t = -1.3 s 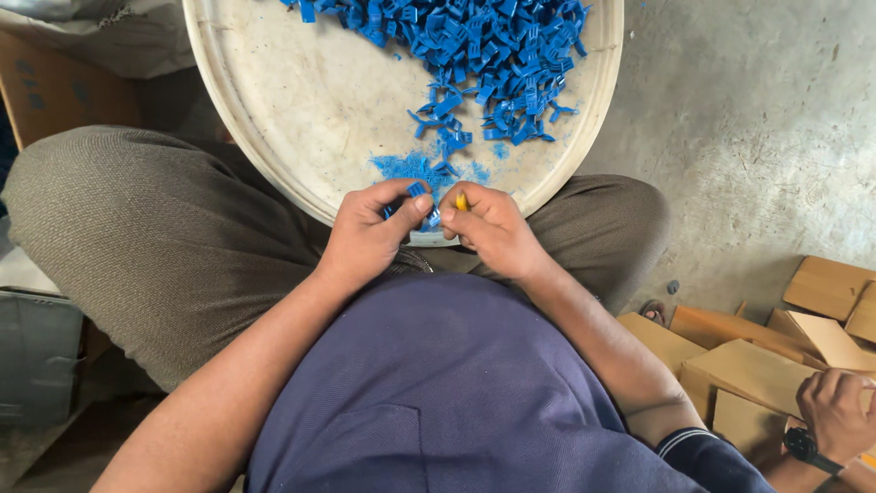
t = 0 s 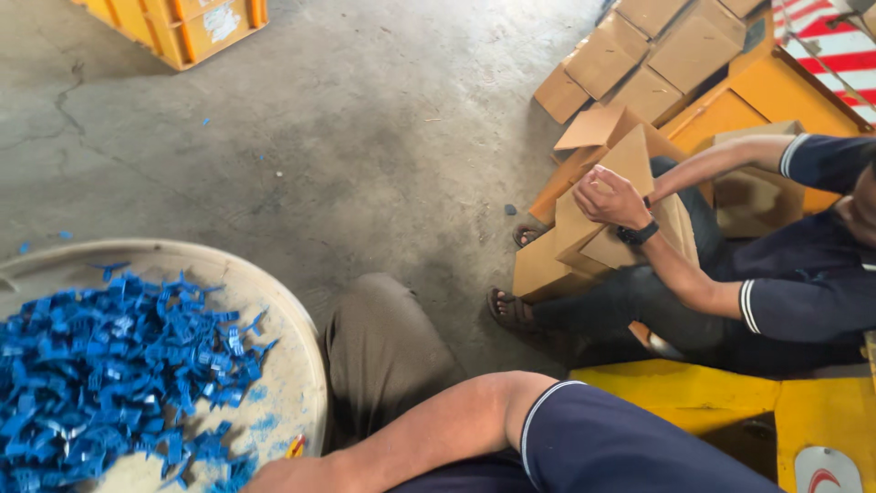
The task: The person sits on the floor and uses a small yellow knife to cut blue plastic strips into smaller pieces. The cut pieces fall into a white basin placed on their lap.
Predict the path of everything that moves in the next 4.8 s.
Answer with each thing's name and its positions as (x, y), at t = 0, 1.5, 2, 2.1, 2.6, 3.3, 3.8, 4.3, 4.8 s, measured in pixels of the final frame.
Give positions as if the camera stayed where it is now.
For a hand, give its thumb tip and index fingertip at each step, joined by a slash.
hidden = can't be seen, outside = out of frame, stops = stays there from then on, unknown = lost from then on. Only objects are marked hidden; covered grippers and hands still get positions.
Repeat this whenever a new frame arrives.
small yellow knife: (296, 448) (319, 367) (324, 372) (322, 372) (325, 351) (309, 360) (324, 366) (344, 334) (343, 335)
blue plastic clip: hidden (316, 373) (318, 375) (316, 372) (297, 368) (304, 360) (305, 362) (297, 359) (294, 361)
left hand: (253, 415)/(264, 414) (306, 375)/(320, 371) (306, 375)/(321, 372) (304, 374)/(317, 370) (285, 366)/(301, 352) (294, 366)/(296, 353) (295, 366)/(297, 355) (291, 367)/(289, 354) (290, 370)/(286, 360)
right hand: outside (295, 414)/(328, 365) (298, 407)/(334, 367) (298, 407)/(334, 369) (304, 368)/(316, 357) (289, 407)/(317, 358) (297, 399)/(337, 363) (297, 395)/(310, 349) (298, 394)/(314, 350)

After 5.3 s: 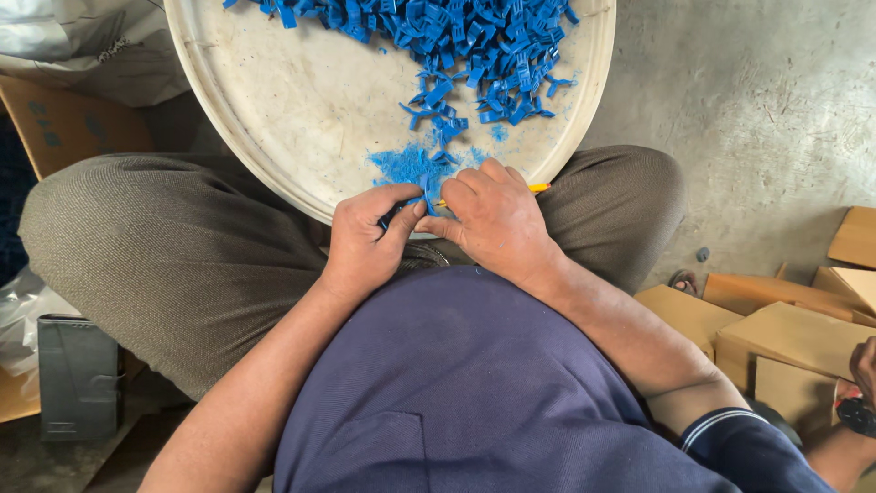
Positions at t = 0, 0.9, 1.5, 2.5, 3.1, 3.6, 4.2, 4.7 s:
small yellow knife: (486, 196) (445, 209) (456, 212) (457, 218) (455, 213) (469, 203) (503, 173) (464, 127)
blue plastic clip: (427, 201) (428, 204) (424, 202) (415, 193) (421, 214) (428, 210) (385, 199) (369, 208)
left hand: (421, 207)/(419, 194) (421, 210)/(421, 199) (421, 208)/(416, 195) (419, 205)/(414, 194) (414, 203)/(424, 214) (419, 211)/(437, 214) (401, 193)/(400, 193) (408, 199)/(388, 212)
right hand: (422, 232)/(451, 204) (418, 236)/(454, 209) (428, 219)/(444, 201) (432, 219)/(434, 200) (425, 223)/(426, 205) (437, 210)/(436, 203) (473, 170)/(479, 160) (447, 133)/(466, 128)

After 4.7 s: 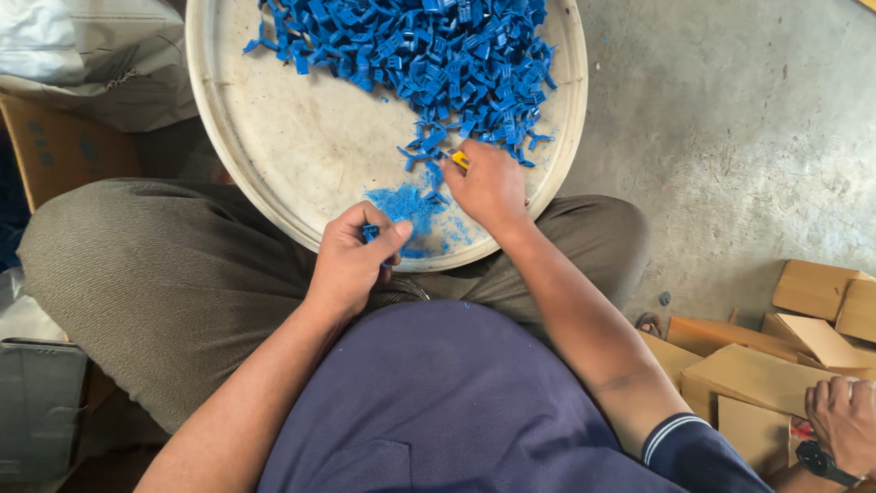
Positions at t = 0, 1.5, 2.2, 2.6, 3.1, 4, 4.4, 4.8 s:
small yellow knife: (460, 160) (448, 243) (452, 240) (454, 245) (460, 229) (447, 228) (448, 240) (460, 224)
blue plastic clip: (371, 233) (397, 244) (403, 243) (404, 242) (398, 239) (394, 231) stops
blue plastic clip: hidden (436, 246) (438, 247) (440, 247) (433, 228) stops
left hand: (409, 226)/(389, 237) (425, 241)/(429, 249) (427, 241)/(435, 246) (430, 241)/(437, 248) (421, 226)/(429, 228) (421, 230)/(424, 220) stops
right hand: (444, 165)/(461, 161) (417, 266)/(458, 241) (420, 265)/(462, 246) (421, 265)/(460, 248) (435, 237)/(449, 229) (417, 258)/(450, 229) (416, 259)/(454, 243) (424, 252)/(456, 223)

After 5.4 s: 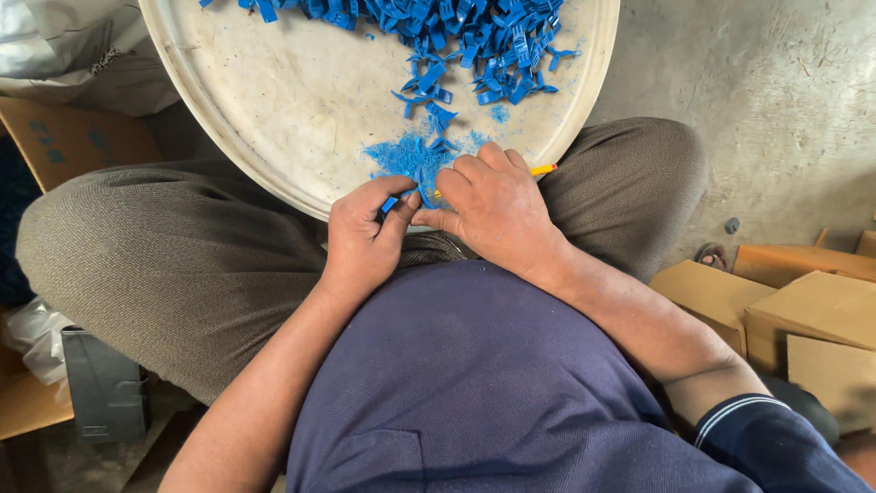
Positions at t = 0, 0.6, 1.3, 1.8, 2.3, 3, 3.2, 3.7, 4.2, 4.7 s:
small yellow knife: (490, 182) (497, 184) (466, 187) (446, 202) (445, 206) (461, 200) (483, 144) (481, 148) (477, 165) (447, 193)
blue plastic clip: (389, 205) (386, 206) (394, 212) (399, 217) (399, 218) (382, 210) (378, 203) (371, 198) stops
blue plastic clip: (418, 196) (414, 194) (424, 199) (436, 213) (436, 216) (404, 194) hidden hidden hidden hidden
blue plastic clip: (441, 144) (441, 144) (441, 144) (441, 144) (441, 144) (441, 144) (441, 144) (439, 155) (437, 167) (414, 187)
left hand: (413, 199)/(412, 187) (410, 196)/(409, 183) (426, 210)/(427, 191) (426, 213)/(437, 217) (426, 213)/(436, 222) (410, 199)/(414, 195) (396, 194)/(398, 177) (394, 190)/(395, 187) (397, 180)/(408, 181) (395, 184)/(405, 171)
right hand: (421, 225)/(451, 195) (424, 228)/(457, 203) (435, 196)/(440, 190) (417, 241)/(452, 204) (415, 239)/(457, 208) (430, 213)/(458, 200) (457, 149)/(460, 138) (446, 156)/(438, 143) (443, 171)/(446, 157) (423, 205)/(420, 184)

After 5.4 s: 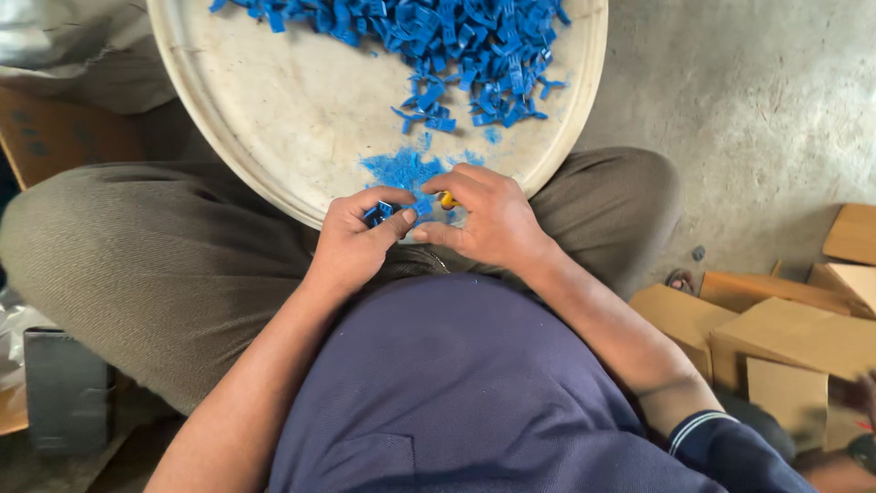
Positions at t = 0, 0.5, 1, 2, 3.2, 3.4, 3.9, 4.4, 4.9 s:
small yellow knife: (448, 200) (443, 210) (443, 202) (444, 209) (459, 196) (470, 184) (443, 200) (434, 209) (443, 216)
blue plastic clip: (420, 205) (428, 214) (429, 210) (431, 214) (406, 203) (392, 200) (406, 200) (415, 203) (409, 200)
left hand: (412, 216)/(414, 209) (411, 219)/(417, 217) (415, 215)/(417, 213) (417, 217)/(420, 214) (408, 203)/(402, 200) (391, 195)/(399, 184) (407, 205)/(409, 191) (410, 209)/(412, 196) (407, 203)/(406, 191)
right hand: (414, 237)/(431, 192) (412, 235)/(453, 209) (408, 227)/(444, 208) (409, 230)/(446, 213) (426, 202)/(436, 190) (438, 193)/(439, 186) (412, 242)/(435, 190) (405, 239)/(441, 210) (410, 236)/(445, 211)

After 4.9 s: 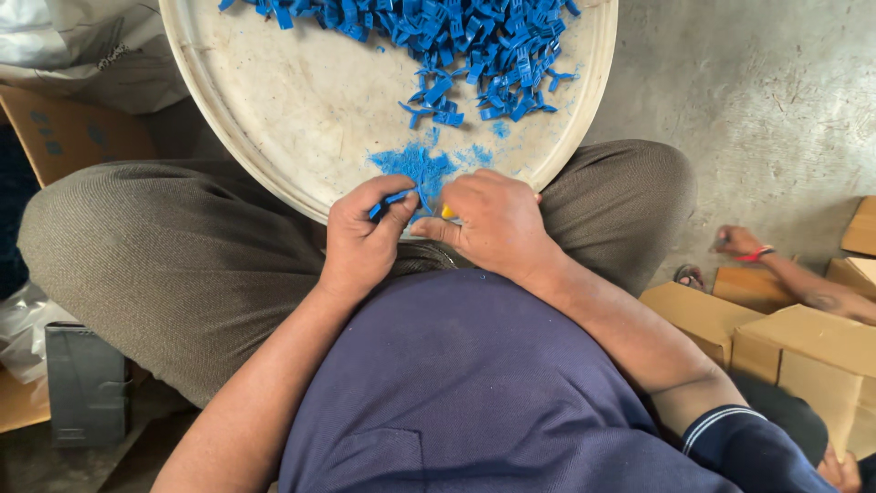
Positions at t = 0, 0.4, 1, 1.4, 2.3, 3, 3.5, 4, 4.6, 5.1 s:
small yellow knife: (448, 212) (491, 189) (494, 189) (495, 188) (452, 192) (449, 215) (451, 217) (451, 222) (490, 133) (502, 124)
blue plastic clip: (376, 211) (379, 212) (387, 215) (374, 207) (392, 212) (401, 223) (404, 223) (402, 223) (391, 201) (169, 202)
blue plastic clip: (413, 196) (415, 195) (415, 201) (407, 191) (429, 208) (441, 224) (442, 226) (441, 223) hidden hidden
left hand: (411, 199)/(411, 187) (414, 200)/(413, 190) (413, 201)/(413, 190) (410, 198)/(410, 184) (422, 211)/(429, 208) (431, 223)/(437, 227) (430, 223)/(437, 227) (428, 218)/(435, 224) (414, 212)/(409, 183) (206, 188)/(198, 177)
right hand: (415, 233)/(449, 207) (420, 225)/(438, 183) (425, 227)/(448, 203) (420, 227)/(448, 197) (423, 236)/(438, 195) (417, 253)/(458, 220) (418, 250)/(457, 220) (419, 249)/(456, 224) (461, 138)/(480, 125) (482, 125)/(495, 119)

